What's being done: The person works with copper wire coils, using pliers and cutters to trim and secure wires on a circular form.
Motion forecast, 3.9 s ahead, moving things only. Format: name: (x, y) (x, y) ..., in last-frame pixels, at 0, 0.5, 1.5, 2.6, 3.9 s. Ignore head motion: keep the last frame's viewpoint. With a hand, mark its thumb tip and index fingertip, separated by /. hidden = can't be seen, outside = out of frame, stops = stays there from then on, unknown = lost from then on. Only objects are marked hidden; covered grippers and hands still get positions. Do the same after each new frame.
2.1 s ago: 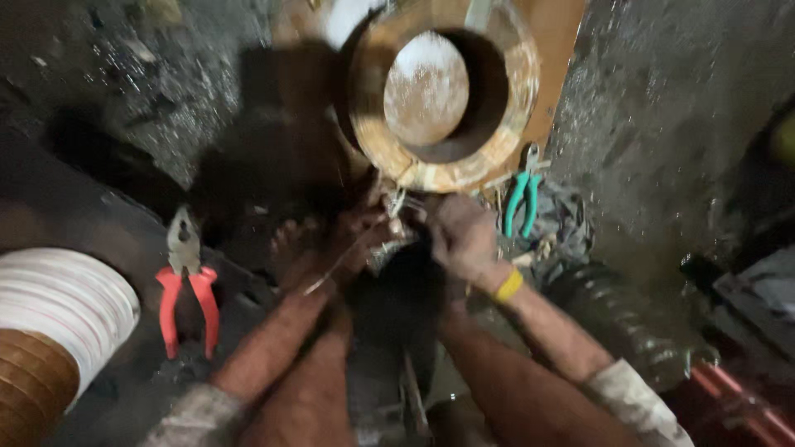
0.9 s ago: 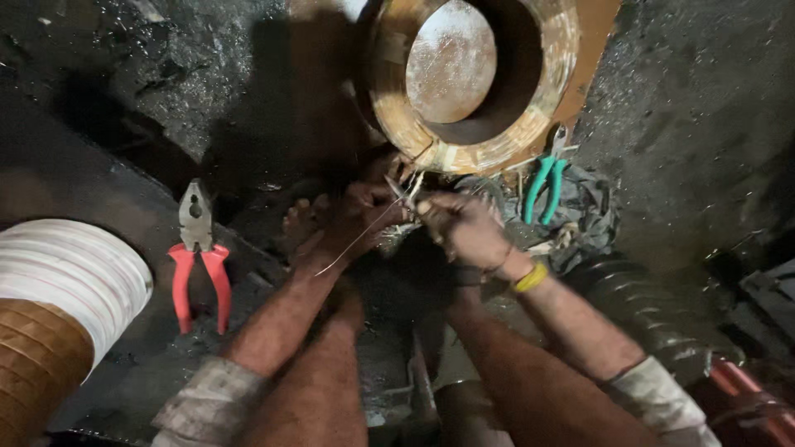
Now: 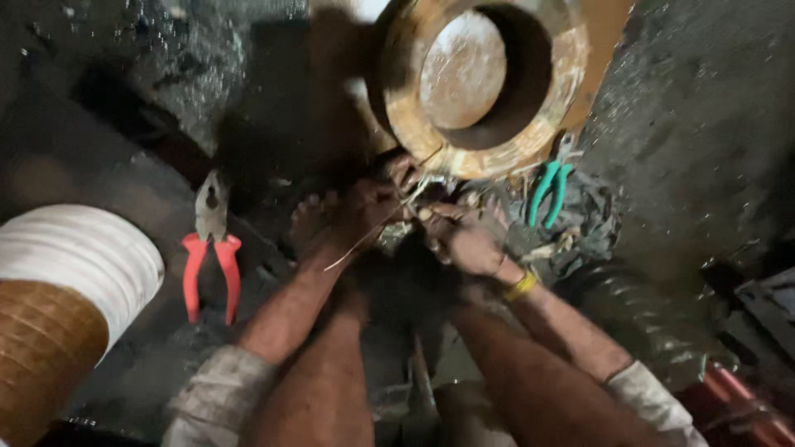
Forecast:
knife with dark handle: (425, 217) (427, 218) (467, 227) (515, 201) (524, 204)
paper-wrapped ring coil: (484, 72) (484, 72) (484, 72) (494, 76) (500, 69)
left hand: (398, 211)/(387, 214) (392, 210)/(381, 215) (401, 234)/(398, 246) (453, 192)/(461, 185) (427, 188)/(421, 184)
right hand: (432, 214)/(423, 219) (434, 207)/(429, 221) (465, 232)/(466, 219) (478, 199)/(480, 190) (488, 209)/(481, 216)

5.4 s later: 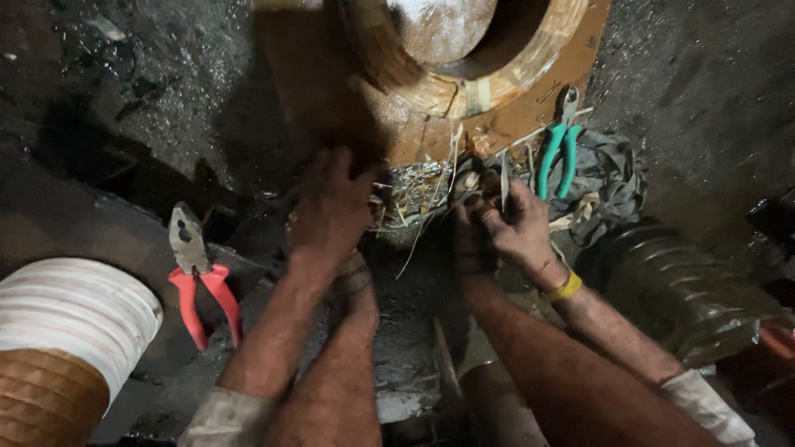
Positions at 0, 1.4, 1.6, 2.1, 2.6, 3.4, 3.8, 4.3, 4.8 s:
knife with dark handle: (504, 199) (522, 237) (560, 216) (570, 212) (594, 215) (519, 125) stops
thin loose wire piece: hidden (449, 247) (455, 241) (454, 252) (453, 246) (463, 238) (461, 252) (452, 251) (535, 122)
left hand: (359, 200)/(374, 174) (445, 259)/(441, 253) (439, 262)/(435, 262) (422, 268)/(416, 264) (399, 257)/(409, 252) (417, 267)/(422, 273) (419, 279)/(425, 284) (411, 297)/(419, 290) (329, 301)/(330, 288)
right hand: (484, 207)/(489, 191) (472, 234)/(476, 227) (501, 209)/(504, 205) (526, 213)/(510, 225) (565, 215)/(555, 222) (522, 195)/(538, 153) (510, 214)/(506, 201) (518, 190)/(520, 179) (620, 128)/(637, 114)

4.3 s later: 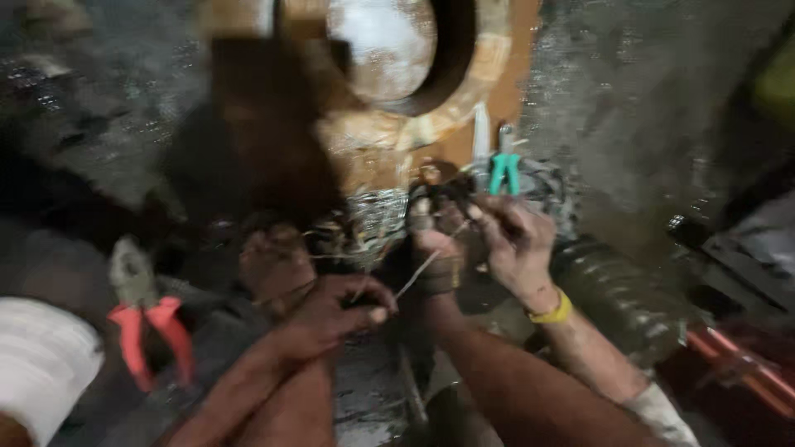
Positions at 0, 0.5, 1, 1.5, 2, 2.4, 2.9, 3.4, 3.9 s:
thin loose wire piece: (420, 269) (514, 144) (544, 67) stops
left hand: (380, 318)/(388, 311) (297, 326)/(298, 314) (317, 279)/(320, 266) (267, 372)/(259, 359) (281, 366)/(277, 357) (265, 401)/(257, 396) (273, 345)/(261, 333) outside unknown
right hand: (476, 213)/(478, 203) (560, 159)/(572, 147) (461, 208)/(472, 186) (403, 260)/(402, 256) (353, 266)/(356, 261) (256, 340)/(263, 333) outside/(240, 441) outside outside

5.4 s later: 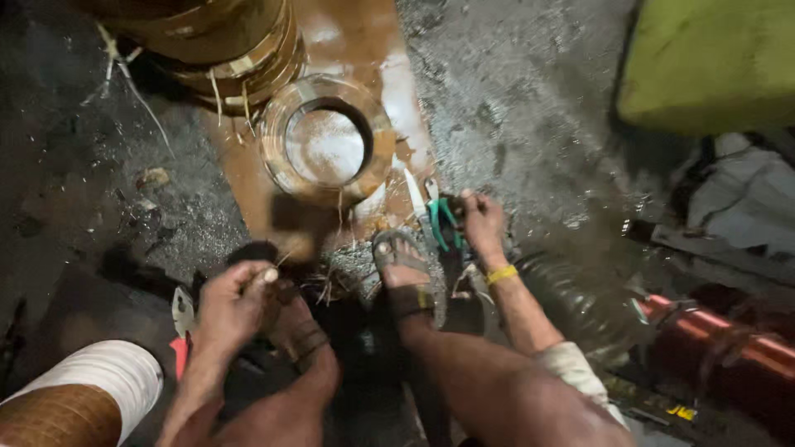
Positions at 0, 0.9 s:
green-handled cutters: (440, 211) (470, 202)
left hand: (275, 268)/(281, 263) (325, 274)/(334, 255)
right hand: (460, 192)/(455, 197) (461, 209)/(465, 202)

